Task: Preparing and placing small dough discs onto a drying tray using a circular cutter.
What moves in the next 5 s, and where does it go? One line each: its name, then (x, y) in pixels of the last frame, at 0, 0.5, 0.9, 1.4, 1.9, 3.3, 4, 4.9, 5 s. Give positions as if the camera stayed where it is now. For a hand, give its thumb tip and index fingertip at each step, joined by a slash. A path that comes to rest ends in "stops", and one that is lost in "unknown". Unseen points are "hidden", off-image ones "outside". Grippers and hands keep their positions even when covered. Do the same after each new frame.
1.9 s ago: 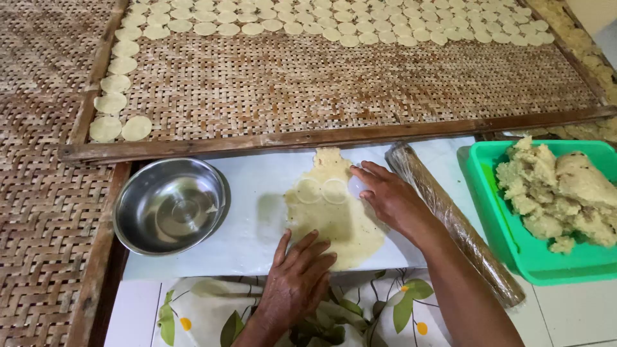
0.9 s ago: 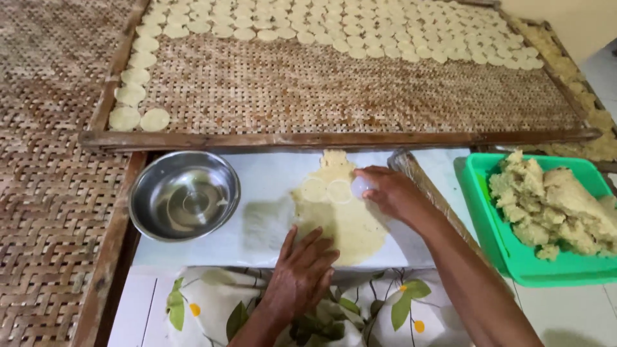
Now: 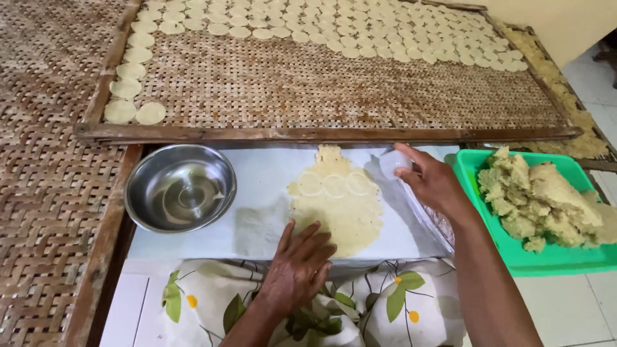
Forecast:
small translucent round plastic cutter: (393, 165) (317, 199) (306, 199) (305, 199) (306, 200) (335, 204) stops
left hand: (327, 265)/(332, 250) (332, 277)/(339, 262) (333, 279)/(338, 262) (331, 276)/(338, 260) (332, 276)/(339, 263) stops
right hand: (400, 176)/(399, 148) (327, 210)/(311, 182) (314, 209)/(301, 184) (314, 210)/(299, 185) (312, 211)/(295, 186) (342, 215)/(332, 188) (338, 213)/(326, 188) stops

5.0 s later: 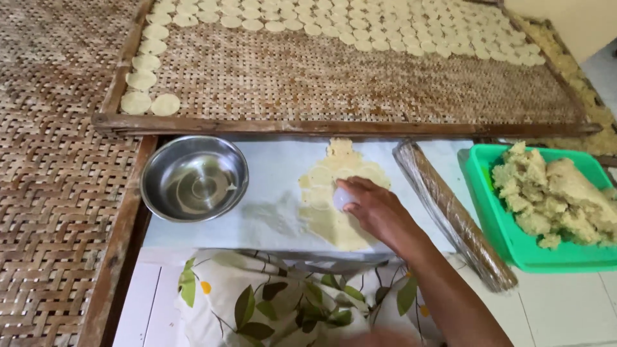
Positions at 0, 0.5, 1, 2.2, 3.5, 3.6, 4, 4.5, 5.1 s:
small translucent round plastic cutter: (343, 198) (343, 201) (379, 199) (366, 198) (329, 220) (326, 221) (322, 223) (324, 222) (339, 203)
left hand: outside/(433, 346) (335, 270)/(335, 246) (324, 271)/(333, 251) (326, 268)/(331, 259) (327, 265)/(329, 265) (327, 264)/(329, 264) (327, 265)/(330, 263) stops
right hand: (346, 207)/(337, 183) (348, 215)/(337, 187) (385, 210)/(378, 183) (373, 207)/(362, 181) (335, 230)/(323, 202) (333, 231)/(321, 202) (331, 235)/(317, 206) (335, 233)/(317, 206) (351, 204)/(341, 190)

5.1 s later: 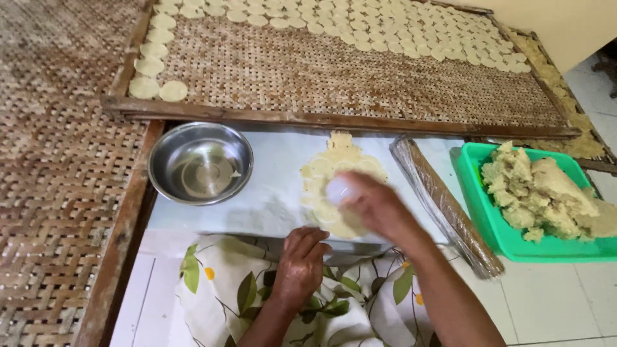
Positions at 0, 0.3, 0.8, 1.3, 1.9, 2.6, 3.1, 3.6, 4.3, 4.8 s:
small translucent round plastic cutter: (338, 190) (363, 189) (325, 208) (323, 210) (341, 193) (351, 213) (350, 214) (350, 214) (349, 213) (399, 190)
right hand: (350, 190)/(340, 178) (367, 197)/(361, 168) (332, 219)/(319, 192) (329, 221)/(315, 194) (350, 200)/(339, 175) (358, 224)/(346, 196) (356, 225)/(343, 197) (354, 224)/(342, 199) (356, 223)/(343, 197) (406, 201)/(401, 171)

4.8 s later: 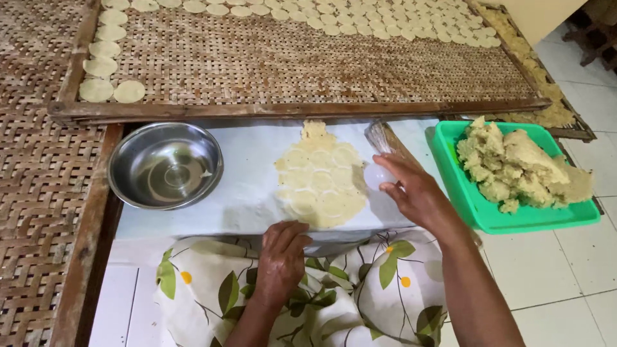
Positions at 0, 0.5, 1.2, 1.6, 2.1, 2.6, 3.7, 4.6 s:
small translucent round plastic cutter: (377, 176) (389, 183) (396, 172) stops
strip of excess dough trimmings: hidden hidden hidden hidden hidden hidden (276, 175) (285, 203)
left hand: (301, 249)/(308, 242) (301, 246)/(307, 242) (301, 249)/(308, 242) (266, 188)/(277, 165) (273, 165)/(288, 150) (273, 169)/(284, 153) (273, 179)/(265, 158) (269, 202)/(276, 201)
right hand: (383, 187)/(377, 157) (397, 196)/(392, 166) (403, 187)/(384, 155) (395, 177)/(379, 153) (396, 176)/(381, 157) (395, 180)/(380, 161) (394, 180)/(384, 162) (395, 180)/(385, 163)

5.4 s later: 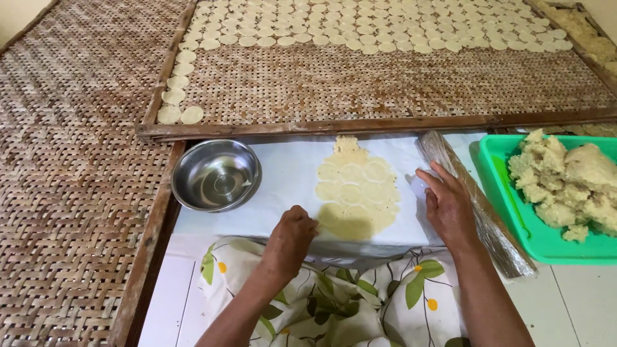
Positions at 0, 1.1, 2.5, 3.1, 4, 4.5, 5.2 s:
strip of excess dough trimmings: (317, 228) (342, 219) (340, 223) (334, 219) (347, 231) (341, 229) (357, 225)
left hand: (310, 234)/(313, 231) (332, 229)/(343, 218) (315, 220)/(333, 215) (313, 225)/(327, 202) (306, 213)/(317, 192) stops
right hand: (429, 192)/(416, 172) (353, 222)/(342, 213) (349, 228)/(341, 217) (342, 230)/(337, 217) (357, 237)/(345, 227) (345, 237)/(338, 229) (359, 241)/(358, 233)

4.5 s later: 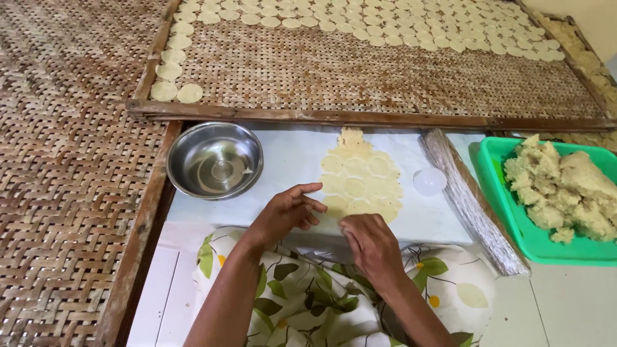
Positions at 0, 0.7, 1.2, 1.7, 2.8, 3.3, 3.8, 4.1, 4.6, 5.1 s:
strip of excess dough trimmings: (344, 224) (358, 220) (411, 215) (410, 210) (410, 209) (438, 181) (416, 122) (396, 141) (387, 139) (389, 137)
left hand: (310, 209)/(321, 188) (311, 209)/(321, 188) (309, 211)/(321, 189) (308, 211)/(321, 188) (307, 212)/(321, 188) (306, 203)/(318, 182) (300, 169)/(310, 153) (297, 155)/(309, 139) (296, 161)/(314, 153) (300, 163)/(315, 156)
right hand: (347, 232)/(342, 223) (360, 237)/(360, 229) (434, 224)/(433, 213) (425, 212)/(429, 201) (424, 217)/(416, 210) (466, 190)/(460, 181) (444, 133)/(430, 112) (411, 147)/(403, 136) (410, 149)/(390, 139) (360, 175)/(333, 167)

